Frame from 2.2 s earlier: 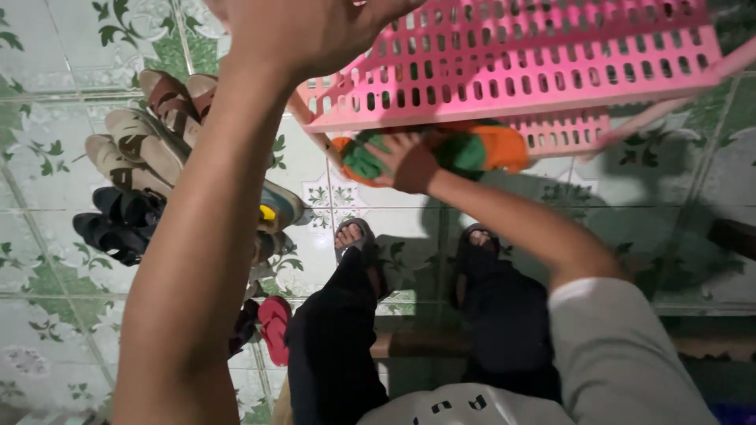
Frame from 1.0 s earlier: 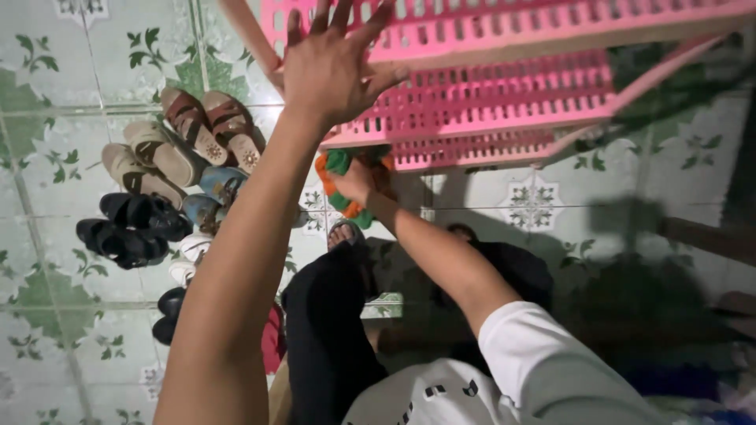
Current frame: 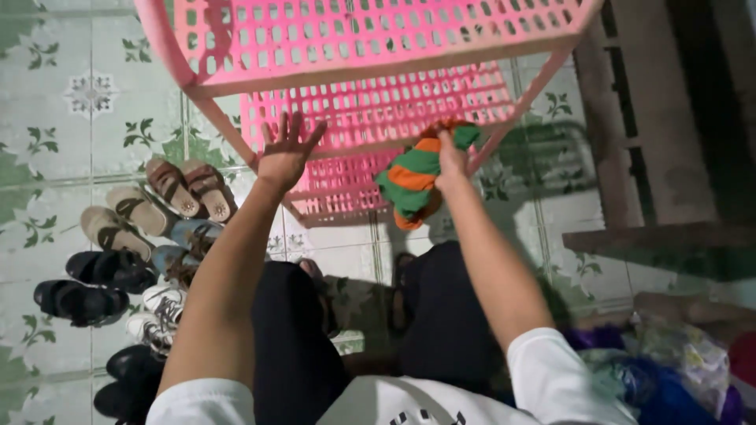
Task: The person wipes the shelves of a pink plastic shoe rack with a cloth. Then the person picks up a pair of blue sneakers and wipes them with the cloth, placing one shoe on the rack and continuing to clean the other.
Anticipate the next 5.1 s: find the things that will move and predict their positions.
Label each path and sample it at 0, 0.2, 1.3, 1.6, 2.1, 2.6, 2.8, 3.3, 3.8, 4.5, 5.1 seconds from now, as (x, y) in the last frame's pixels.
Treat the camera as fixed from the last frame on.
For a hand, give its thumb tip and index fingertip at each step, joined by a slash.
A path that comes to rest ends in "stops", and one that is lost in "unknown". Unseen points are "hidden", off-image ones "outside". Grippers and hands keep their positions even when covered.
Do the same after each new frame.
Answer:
green and orange cloth: (419, 175) (414, 170) (414, 190) (410, 194) (394, 191) (360, 201) (361, 211) (339, 214) (351, 223) (377, 213) (446, 197)
blue sneaker with brown laces: (198, 236) (198, 236) (198, 236) (198, 236) (198, 236) (198, 236) (198, 236) (225, 218) (217, 223) (140, 267) outside
pink plastic shoe rack: (372, 77) (380, 77) (378, 94) (374, 102) (403, 93) stops
left hand: (299, 148)/(322, 121) (299, 150)/(326, 127) (262, 160)/(248, 162) (257, 163)/(242, 156) (247, 173)/(229, 160) (236, 227)/(222, 219) (264, 232)/(255, 228) (294, 241)/(286, 234) (268, 217)/(262, 224) (216, 225)/(213, 239) (374, 329)/(347, 324)
right hand: (439, 124)/(435, 129) (441, 131)/(438, 133) (430, 137)/(434, 150) (426, 141)/(429, 154) (394, 150)/(407, 136) (355, 188)/(358, 170) (357, 200)/(360, 184) (340, 214)/(342, 191) (355, 219)/(360, 202) (384, 181)/(380, 170) (450, 203)/(405, 189)

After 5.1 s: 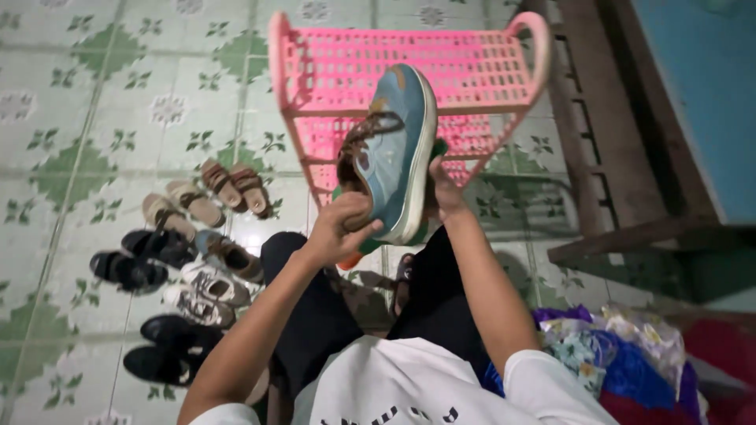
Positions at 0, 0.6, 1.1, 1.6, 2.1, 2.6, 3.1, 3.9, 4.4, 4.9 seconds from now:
green and orange cloth: (435, 159) (435, 193) (459, 153) (416, 147) (401, 185) (398, 192) (433, 154) (406, 136) (396, 171) (370, 202)
blue sneaker with brown laces: (392, 153) (398, 187) (390, 182) (383, 202) (392, 143) (398, 147) (387, 198) (381, 196) (367, 166) (345, 131)
left hand: (378, 223)/(359, 218) (391, 186)/(399, 193) (380, 201)/(382, 196) (384, 206)/(380, 188) (379, 220)/(380, 196) (374, 214)/(375, 204) (389, 216)/(387, 203) (382, 195)/(378, 188) (352, 183)/(359, 177) (306, 166)/(338, 157)
right hand: (437, 159)/(405, 156) (414, 199)/(412, 189) (443, 157)/(478, 126) (407, 140)/(426, 109) (371, 233)/(380, 191) (377, 226)/(393, 181) (428, 128)/(448, 77) (406, 157)/(413, 111) (405, 156)/(418, 110) (370, 229)/(369, 185)

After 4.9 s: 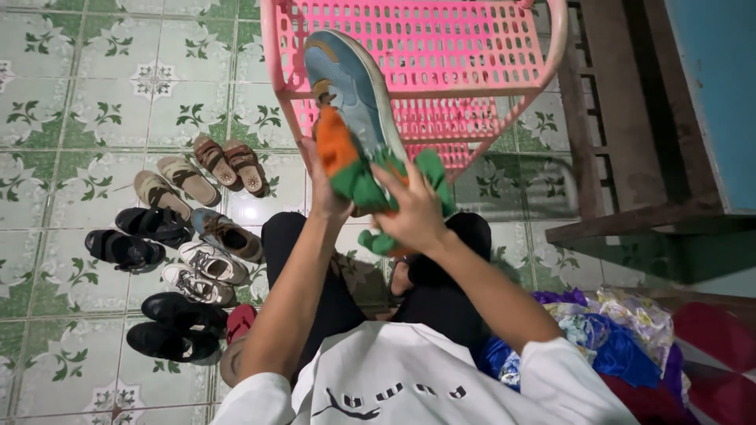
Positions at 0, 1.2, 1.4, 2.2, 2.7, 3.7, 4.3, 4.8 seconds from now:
green and orange cloth: (376, 183) (402, 135) (386, 168) (392, 207) (393, 184) (407, 121) (382, 172) (396, 213)
blue sneaker with brown laces: (352, 106) (382, 146) (372, 108) (362, 106) (375, 113) (376, 173) (375, 120) (346, 108)
left hand: (308, 145)/(342, 135) (343, 161)/(362, 169) (318, 156)/(354, 156) (328, 133)/(353, 125) (368, 172)/(374, 168) (388, 193)/(380, 205) (319, 163)/(351, 152) (282, 148)/(320, 144)
right hand: (376, 211)/(375, 165) (410, 133)/(425, 82) (389, 183)/(381, 135) (387, 228)/(391, 183) (400, 178)/(396, 128) (414, 127)/(418, 75) (389, 202)/(390, 153) (408, 217)/(408, 172)

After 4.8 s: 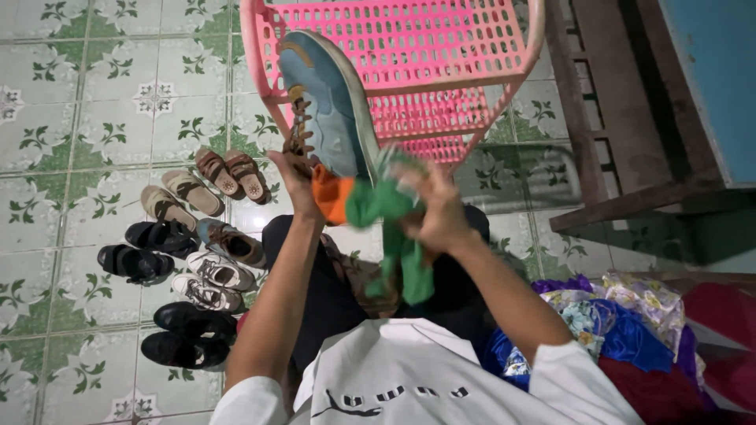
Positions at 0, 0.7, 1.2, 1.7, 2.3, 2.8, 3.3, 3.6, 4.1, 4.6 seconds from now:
green and orange cloth: (384, 213) (357, 225) (389, 201) (415, 186) (446, 154) (465, 162) (475, 146) (435, 144) (399, 181) (423, 161)
blue sneaker with brown laces: (331, 112) (327, 113) (335, 106) (353, 98) (383, 143) (409, 134) (372, 142) (348, 150) (339, 152) (356, 169)
left hand: (270, 156)/(308, 149) (263, 139)/(296, 129) (287, 134)/(304, 112) (338, 144)/(344, 150) (393, 191)/(386, 187) (322, 143)/(366, 142) (332, 158)/(350, 158) (349, 159)/(372, 157) (352, 165)/(369, 182) (383, 181)/(391, 174)
right hand: (397, 215)/(392, 171) (370, 245)/(363, 218) (380, 211)/(393, 165) (438, 166)/(448, 135) (453, 128)/(464, 112) (484, 135)/(479, 131) (488, 131)/(501, 112) (424, 151)/(434, 107) (384, 184)/(390, 127) (406, 163)/(411, 116)

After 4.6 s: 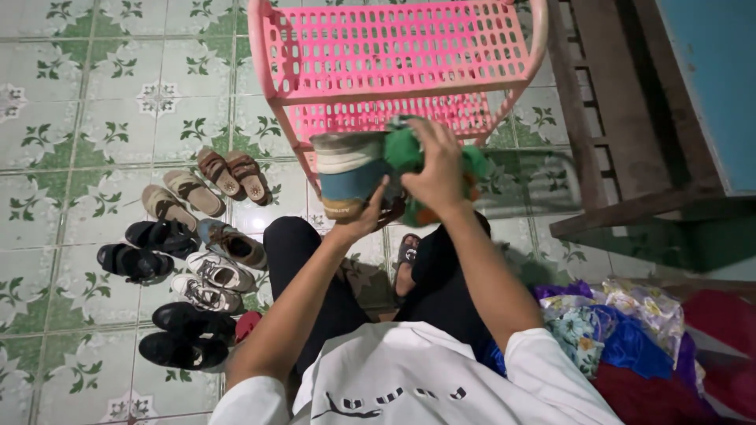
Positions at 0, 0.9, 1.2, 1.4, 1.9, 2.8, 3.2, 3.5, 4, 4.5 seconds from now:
green and orange cloth: (423, 165) (431, 167) (407, 180) (405, 172) (409, 173) (422, 168) (398, 180) (419, 188) (431, 172) (406, 187)
blue sneaker with brown laces: (357, 172) (358, 163) (353, 167) (346, 156) (344, 153) (368, 159) (358, 140) (370, 153) (392, 128) (387, 135)
left hand: (383, 184)/(392, 178) (380, 172)/(378, 166) (394, 196)/(393, 171) (392, 194)/(393, 170) (351, 166)/(389, 178) (402, 192)/(397, 174) (401, 206)/(404, 184) (402, 183)/(400, 178) (410, 177)/(411, 169) (383, 151)/(392, 152)
right hand: (407, 167)/(412, 120) (439, 155)/(441, 120) (405, 187)/(397, 142) (400, 180)/(405, 133) (408, 177)/(409, 136) (426, 161)/(426, 130) (379, 195)/(370, 159) (421, 182)/(424, 152) (432, 158)/(431, 147) (406, 178)/(419, 147)

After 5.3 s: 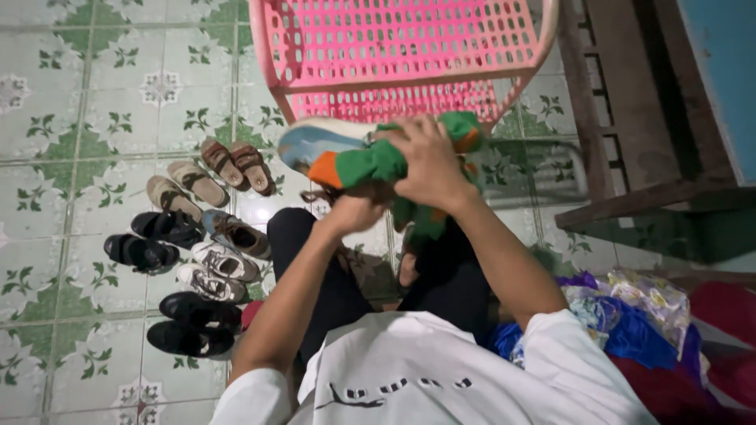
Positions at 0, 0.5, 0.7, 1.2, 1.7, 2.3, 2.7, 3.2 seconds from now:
green and orange cloth: (390, 165) (407, 172) (399, 154) (382, 152) (435, 162) (397, 170) (405, 225) (405, 227)
blue sneaker with brown laces: (331, 144) (356, 148) (348, 175) (377, 123) (370, 138) (362, 124) (413, 133) (442, 71)
left hand: (384, 202)/(391, 193) (369, 181)/(372, 177) (373, 173)/(379, 177) (305, 164)/(363, 143) (302, 152)/(355, 130) (287, 142)/(351, 108) (415, 124)/(406, 131) (469, 159)/(475, 139)
right hand: (401, 175)/(383, 131) (413, 160)/(425, 132) (397, 155)/(411, 107) (372, 179)/(376, 152) (426, 147)/(440, 130) (391, 187)/(396, 168) (407, 189)/(410, 181) (425, 180)/(430, 169)

